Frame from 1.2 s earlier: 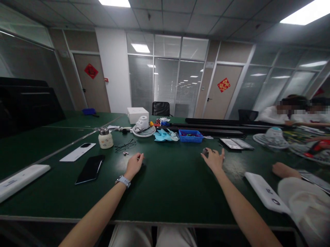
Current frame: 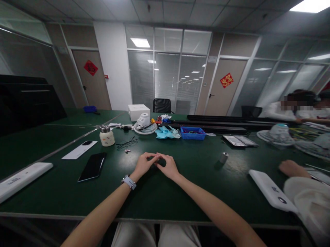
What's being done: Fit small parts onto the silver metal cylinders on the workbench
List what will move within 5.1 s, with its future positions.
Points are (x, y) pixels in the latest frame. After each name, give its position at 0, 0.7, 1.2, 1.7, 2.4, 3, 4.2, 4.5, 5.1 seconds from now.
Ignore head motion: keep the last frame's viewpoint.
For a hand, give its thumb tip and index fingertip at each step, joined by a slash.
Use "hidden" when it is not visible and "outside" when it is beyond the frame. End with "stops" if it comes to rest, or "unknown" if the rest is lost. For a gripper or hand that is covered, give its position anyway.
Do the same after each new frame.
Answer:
silver metal cylinder: (159, 161) (157, 159) (158, 159) (160, 159) (170, 155) (173, 154) (175, 157) (198, 146) (206, 150)
small dark metal nut: (157, 156) (150, 155) (149, 158) (146, 160) stops
left hand: (158, 156)/(159, 155) (150, 155)/(148, 156) (148, 158)/(146, 158) (146, 152)/(146, 155) (140, 154)/(145, 155) (136, 157)/(140, 159) stops
right hand: (157, 164)/(156, 153) (155, 164)/(158, 159) (155, 164)/(160, 162) (158, 164)/(161, 162) (172, 151)/(166, 152) (175, 150)/(170, 151) (176, 151)/(175, 150) (194, 144)/(197, 141) (204, 149)/(208, 145)

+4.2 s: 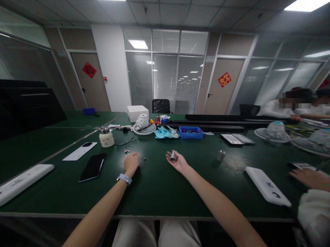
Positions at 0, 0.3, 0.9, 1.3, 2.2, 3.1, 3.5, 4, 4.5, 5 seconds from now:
silver metal cylinder: (173, 156) (196, 144) (204, 149) stops
silver metal cylinder: (221, 156) (221, 156) (221, 156) (221, 156) (221, 156) hidden hidden hidden (222, 152) (162, 159)
small dark metal nut: (145, 159) (145, 159) (145, 159) (145, 159) (143, 160) (206, 144) (205, 145) (205, 147) (205, 147) hidden
left hand: (136, 157)/(139, 160) (137, 156)/(140, 160) (137, 157)/(140, 160) (137, 157)/(140, 160) (136, 156)/(139, 160) (138, 158)/(142, 160) (138, 158)/(141, 160) (138, 158)/(141, 160) (139, 158)/(142, 160) (162, 160)/(161, 152)
right hand: (174, 151)/(174, 150) (191, 143)/(194, 140) (202, 148)/(205, 143) (154, 162)/(152, 154) (143, 159)/(143, 159) (208, 145)/(207, 142) (207, 145)/(205, 143) (210, 149)/(217, 140) (216, 152)/(224, 147) (159, 166)/(161, 150)

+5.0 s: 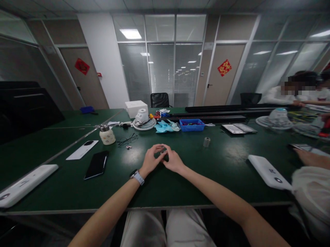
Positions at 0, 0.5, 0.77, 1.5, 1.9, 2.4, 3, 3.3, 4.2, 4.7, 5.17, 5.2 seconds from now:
silver metal cylinder: (164, 153) (164, 155) (172, 152) (171, 152) (172, 151) (179, 148) (182, 153) (178, 153) (220, 147) stops
small dark metal nut: (164, 150) (157, 145) (152, 153) stops
left hand: (165, 154)/(162, 146) (156, 147)/(154, 143) (152, 153)/(151, 147) (147, 145)/(148, 146) (143, 146)/(147, 146) (143, 147)/(147, 147) (144, 147)/(147, 147) (145, 147)/(148, 147) (145, 148)/(148, 148) (145, 148)/(148, 148) (142, 148)/(143, 147) (142, 148)/(143, 147)
right hand: (162, 159)/(162, 144) (162, 159)/(165, 145) (169, 157)/(172, 145) (168, 158)/(171, 149) (167, 157)/(171, 149) (179, 147)/(176, 147) (185, 143)/(178, 146) (184, 143)/(177, 148) (215, 148)/(223, 139) (214, 146)/(227, 138) (182, 143)/(181, 139) (175, 146)/(174, 143)

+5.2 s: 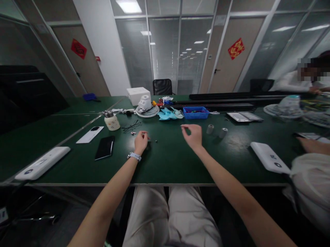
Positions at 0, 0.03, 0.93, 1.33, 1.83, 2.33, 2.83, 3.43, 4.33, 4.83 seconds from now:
silver metal cylinder: (210, 129) (210, 129) (210, 129) (210, 129) (210, 129) (210, 129) (197, 130) (171, 137) (173, 136) (178, 133)
small dark metal nut: hidden hidden hidden hidden hidden hidden hidden (170, 134) (157, 139) (156, 140)
small dark metal nut: (156, 141) (156, 141) (225, 120) (225, 128) (224, 128) (225, 128) (225, 129) hidden hidden hidden
left hand: (146, 134)/(147, 133) (146, 134)/(147, 133) (147, 134)/(148, 133) (147, 134)/(148, 133) (147, 134)/(148, 133) (148, 135)/(149, 134) (153, 133)/(151, 131) (168, 135)/(165, 126) (158, 138)/(153, 133) (149, 132)/(148, 131)
right hand: (186, 129)/(184, 125) (178, 132)/(177, 129) (224, 121)/(223, 119) (226, 128)/(227, 128) (224, 128)/(228, 127) (206, 126)/(213, 119) (196, 128)/(204, 119) (168, 139)/(170, 127) (170, 140)/(175, 130) (178, 132)/(176, 132)

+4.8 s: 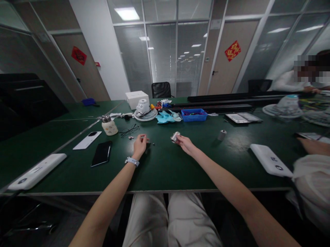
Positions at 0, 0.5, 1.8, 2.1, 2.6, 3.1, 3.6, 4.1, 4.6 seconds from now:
silver metal cylinder: (175, 137) (182, 139) (209, 130) (210, 133) stops
small dark metal nut: (154, 144) (154, 144) (154, 144) (154, 144) (154, 144) (154, 144) (149, 145) (157, 142) (210, 125)
right hand: (176, 135)/(174, 136) (184, 132)/(177, 136) (206, 132)/(211, 125) (203, 132)/(213, 122) (156, 151)/(154, 144) (154, 152)/(152, 144) (151, 144)/(147, 143) (163, 142)/(157, 140) (212, 126)/(209, 124)

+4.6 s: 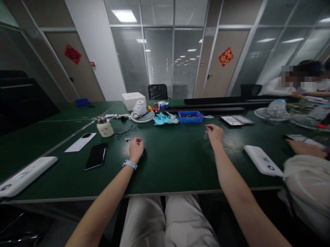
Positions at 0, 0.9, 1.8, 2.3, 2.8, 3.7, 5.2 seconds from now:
silver metal cylinder: (218, 137) (219, 137) (162, 148) (165, 144) (175, 144) (172, 143) (220, 136)
small dark metal nut: hidden hidden (162, 144) (153, 144) stops
left hand: (141, 142)/(142, 140) (141, 142)/(142, 140) (160, 144)/(161, 143) (152, 143)/(152, 144) (149, 140)/(148, 144) (146, 140)/(146, 146) (147, 141)/(147, 148)
right hand: (208, 128)/(205, 126) (213, 137)/(218, 133) (157, 153)/(158, 144) (162, 147)/(167, 141) (174, 137)/(171, 138) (177, 136)/(169, 137) (217, 136)/(221, 132)

